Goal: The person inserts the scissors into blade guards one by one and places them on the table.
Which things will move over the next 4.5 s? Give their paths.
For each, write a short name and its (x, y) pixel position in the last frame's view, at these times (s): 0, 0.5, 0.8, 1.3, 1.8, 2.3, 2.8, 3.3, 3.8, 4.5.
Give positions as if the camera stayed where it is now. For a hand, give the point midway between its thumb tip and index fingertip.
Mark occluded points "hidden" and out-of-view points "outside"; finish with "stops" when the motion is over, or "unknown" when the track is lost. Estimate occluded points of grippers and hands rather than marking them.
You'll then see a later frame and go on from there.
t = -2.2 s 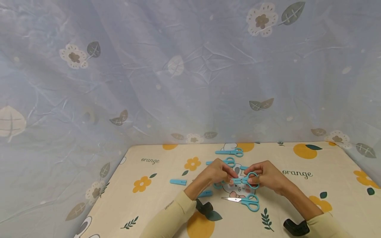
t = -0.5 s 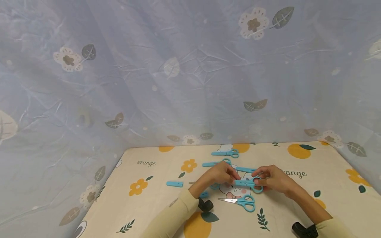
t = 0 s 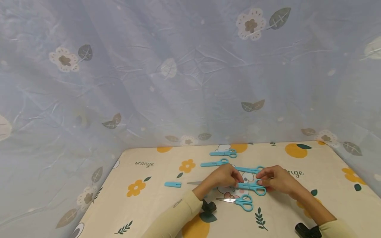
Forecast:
blue scissors with blade guard: (252, 188) (256, 187) (257, 187) (256, 189) (252, 190) (242, 185) stops
left hand: (238, 185) (239, 185) (240, 184) (241, 183) (239, 183) (234, 179) (227, 175) (226, 173) (221, 177) (205, 180)
right hand: (256, 180) (260, 179) (261, 179) (262, 178) (260, 178) (259, 177) (254, 177) (250, 179) (245, 187) (242, 194)

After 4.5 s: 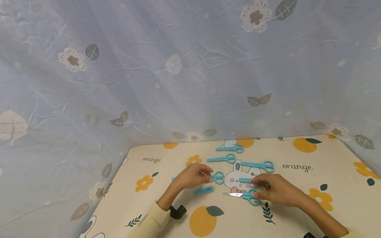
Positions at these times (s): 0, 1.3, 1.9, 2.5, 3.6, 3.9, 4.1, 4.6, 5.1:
blue-handled scissors: (245, 196) (245, 196) (245, 196) (247, 196) (251, 189) (249, 185) (249, 184) (248, 184) (245, 187)
blue blade guard: (204, 190) (204, 190) (206, 191) (207, 191) (213, 185) (213, 183) (214, 183) (215, 184) (218, 187)
left hand: (212, 176) (205, 189) (204, 191) (203, 190) (209, 183) (211, 181) (212, 181) (214, 182) (215, 185)
right hand: (250, 189) (246, 197) (246, 201) (248, 196) (253, 184) (252, 181) (251, 180) (248, 180) (246, 184)

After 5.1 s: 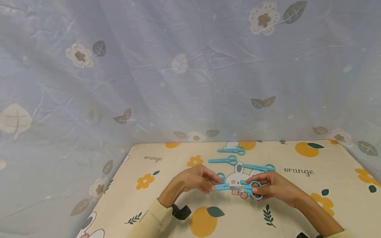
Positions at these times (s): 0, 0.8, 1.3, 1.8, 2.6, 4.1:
blue blade guard: (222, 187) (227, 191) (228, 191) (229, 188) stops
left hand: (217, 186) (223, 190) (224, 189) (225, 187) (227, 187) (228, 188)

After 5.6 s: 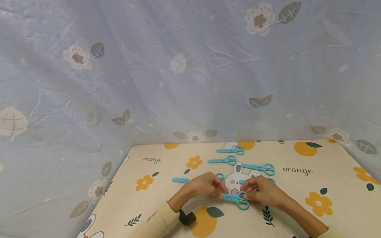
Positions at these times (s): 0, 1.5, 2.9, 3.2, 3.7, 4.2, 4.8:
blue blade guard: (227, 197) (218, 199) stops
left hand: (223, 195) (213, 195) (184, 171) (182, 173) (182, 177) (182, 179) (182, 181)
right hand: (241, 194) (243, 193) (220, 174) (218, 175) (216, 176) (215, 179) (215, 180)

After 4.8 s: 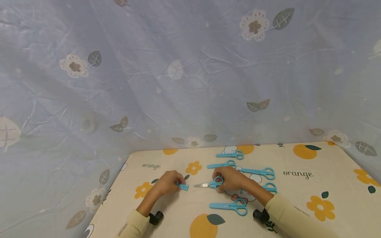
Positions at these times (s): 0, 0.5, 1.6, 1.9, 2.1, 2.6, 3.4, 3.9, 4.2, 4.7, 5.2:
blue-handled scissors: (212, 184) (213, 184) (230, 179) (233, 180) (235, 181) stops
blue blade guard: (183, 187) (184, 187) (193, 179) (195, 179) (197, 178) (201, 179) (204, 182) (208, 183) (209, 182) (213, 181) (216, 182)
left hand: (181, 188) (181, 186) (190, 178) (193, 177) (194, 177) (198, 178) (202, 181) (205, 182) (206, 181) (209, 181) (214, 181)
right hand: (215, 186) (216, 183) (231, 176) (235, 177) (237, 178) (240, 179) (241, 179) (241, 179) (241, 178) (241, 177) (238, 178)

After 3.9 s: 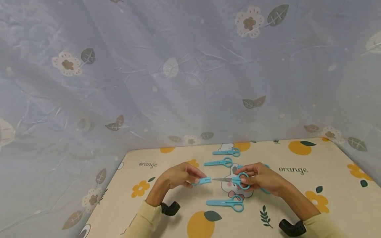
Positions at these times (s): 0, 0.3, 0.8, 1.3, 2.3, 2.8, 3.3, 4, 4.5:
blue blade guard: (204, 180) (206, 180) (209, 179) (213, 179) (217, 180) (217, 180) (219, 181) stops
left hand: (202, 180) (203, 179) (206, 178) (210, 179) (214, 178) (214, 178) (215, 179) stops

